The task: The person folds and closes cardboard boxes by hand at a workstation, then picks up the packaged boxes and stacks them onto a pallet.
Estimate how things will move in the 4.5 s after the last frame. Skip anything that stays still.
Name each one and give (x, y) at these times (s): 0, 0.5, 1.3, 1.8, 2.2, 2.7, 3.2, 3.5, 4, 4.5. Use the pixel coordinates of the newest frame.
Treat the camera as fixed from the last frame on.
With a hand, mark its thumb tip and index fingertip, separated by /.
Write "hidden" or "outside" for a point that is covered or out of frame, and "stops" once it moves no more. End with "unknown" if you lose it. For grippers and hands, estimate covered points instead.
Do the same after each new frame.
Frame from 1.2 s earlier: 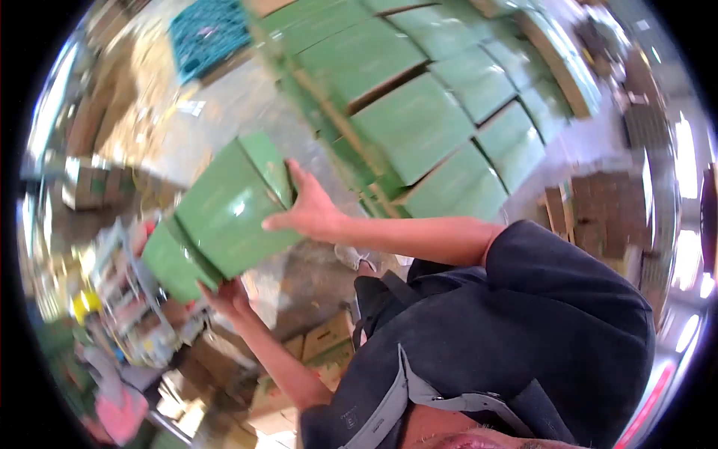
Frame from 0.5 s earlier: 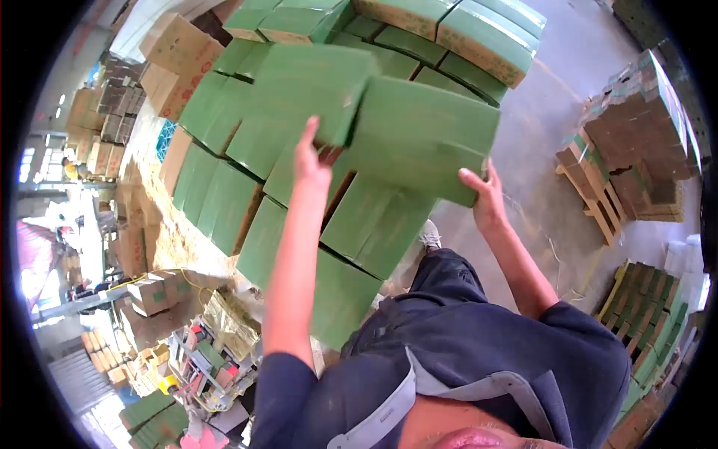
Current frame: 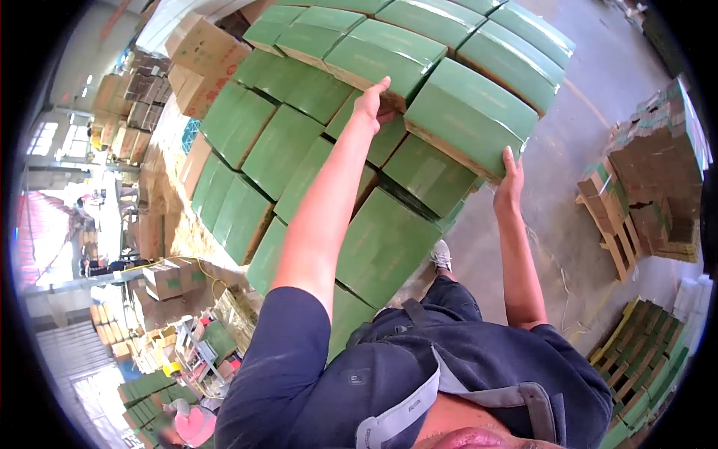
green cardboard box: (384, 58) (370, 68) (370, 68) (370, 68) (370, 68) (370, 68) (370, 68) (370, 68) (370, 68) hidden
green cardboard box: hidden hidden (210, 354) (214, 338) (202, 323) (273, 169) (329, 124) (322, 121) stops
green cardboard box: (219, 338) (219, 338) (219, 338) (232, 317) (222, 313) (359, 235) (415, 181) stops
left hand: (387, 77)/(386, 90) (295, 240)/(303, 226) (251, 366)/(255, 361) (224, 345)/(229, 340) (211, 336)/(219, 328) (266, 183)/(279, 179) (324, 133)/(332, 140) (306, 184)/(308, 173) (252, 335)/(256, 332) (225, 351)/(231, 348)
right hand: (507, 149)/(511, 143) (512, 159)/(525, 144) (229, 337)/(238, 320) (238, 311)/(242, 312) (226, 325)/(245, 297) (413, 254)/(417, 238) (467, 199)/(458, 193) (473, 221)/(479, 207) (227, 316)/(229, 300) (228, 321)/(236, 312)

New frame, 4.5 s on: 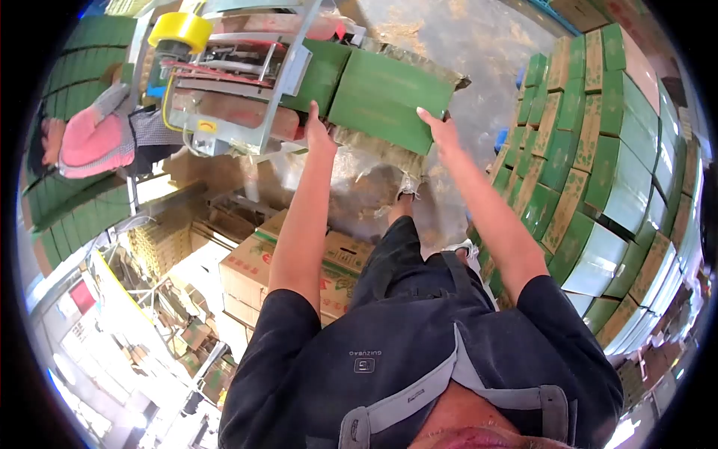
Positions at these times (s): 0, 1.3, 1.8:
green cardboard box: (316, 76) (640, 264) (643, 272)
green cardboard box: (389, 100) (603, 369) (602, 349)
left hand: (312, 103)/(318, 106) (627, 271)/(620, 262) (631, 280)/(621, 268)
right hand: (421, 108)/(430, 107) (584, 365)/(585, 353) (578, 351)/(578, 339)

